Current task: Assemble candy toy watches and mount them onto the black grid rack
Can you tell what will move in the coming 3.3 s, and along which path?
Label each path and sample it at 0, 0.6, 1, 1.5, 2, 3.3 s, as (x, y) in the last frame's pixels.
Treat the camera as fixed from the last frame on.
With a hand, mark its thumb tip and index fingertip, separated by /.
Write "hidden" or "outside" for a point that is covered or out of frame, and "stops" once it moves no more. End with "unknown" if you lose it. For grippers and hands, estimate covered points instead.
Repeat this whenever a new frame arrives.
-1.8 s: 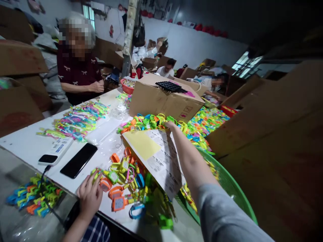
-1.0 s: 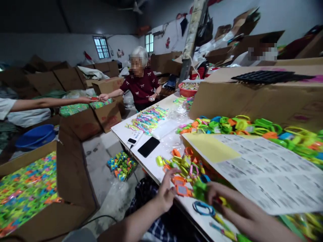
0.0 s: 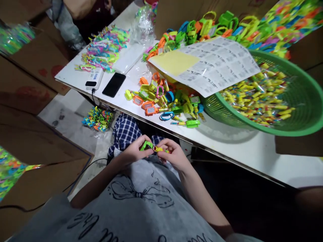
green toy watch: (146, 145) (146, 146) (144, 146) (144, 148) (156, 151) (156, 144)
yellow candy tube: (160, 149) (220, 115) hidden hidden hidden hidden
yellow candy tube: hidden hidden hidden hidden (170, 149) (168, 141)
left hand: (155, 152)/(149, 146) (154, 150)/(151, 147) (152, 150)/(148, 147) (151, 151)/(149, 148) (165, 156)/(160, 151) (163, 144)/(160, 145)
right hand: (156, 153)/(157, 148) (221, 118)/(222, 114) (250, 96)/(252, 96) (235, 94)/(238, 97) (174, 144)/(169, 144) (167, 141)/(165, 136)

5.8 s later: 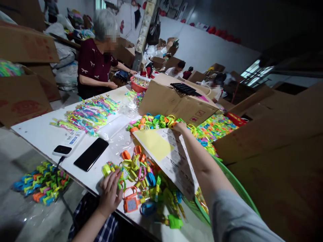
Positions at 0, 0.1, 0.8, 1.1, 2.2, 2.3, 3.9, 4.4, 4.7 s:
left hand: (120, 188)/(121, 173) (119, 188)/(121, 173) outside/(137, 230) outside outside outside (119, 181)/(117, 165) (118, 186)/(118, 173) (117, 188)/(120, 173)
right hand: (172, 125)/(175, 124) (178, 123)/(180, 123) outside outside outside outside unknown

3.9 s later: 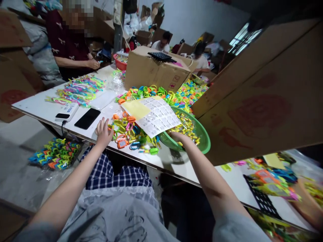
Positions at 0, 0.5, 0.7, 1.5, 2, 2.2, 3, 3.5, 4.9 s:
green toy watch: hidden hidden hidden (129, 150) (123, 162) (125, 164) (125, 174) (127, 177) (120, 169)
yellow candy tube: hidden hidden hidden (135, 148) (136, 159) (137, 163) (136, 173) (135, 177) (130, 166)
left hand: (112, 129)/(109, 120) (112, 134)/(110, 124) (112, 135)/(112, 125) (134, 139)/(140, 144) (130, 167)/(130, 159) (131, 167)/(132, 161) (132, 178)/(131, 172) (133, 181)/(132, 175) (129, 170)/(123, 170)

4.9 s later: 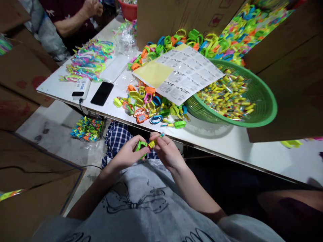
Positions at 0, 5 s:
left hand: (152, 148)/(145, 146) (126, 103)/(122, 95)

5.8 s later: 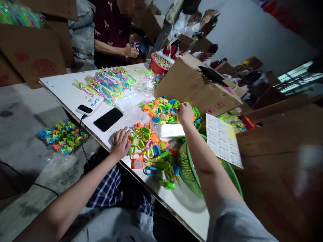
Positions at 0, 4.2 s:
left hand: (129, 141)/(130, 131) (43, 237)/(38, 236)

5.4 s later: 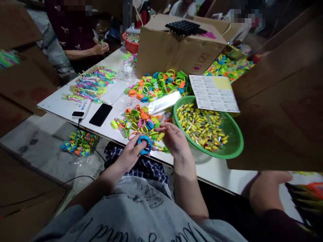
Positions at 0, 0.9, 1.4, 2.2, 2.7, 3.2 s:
blue toy watch: (145, 145) (144, 149) (145, 151) (144, 152) (137, 116) hidden
left hand: (148, 141)/(147, 138) (153, 152)/(150, 147) (154, 154)/(152, 148) (152, 154)/(149, 151) (142, 118)/(138, 110) (151, 109)/(149, 108)
right hand: (167, 126)/(161, 126) (160, 145)/(160, 138) (160, 146)/(159, 138) (156, 152)/(158, 145) (192, 137)/(190, 135) (195, 127)/(196, 127)

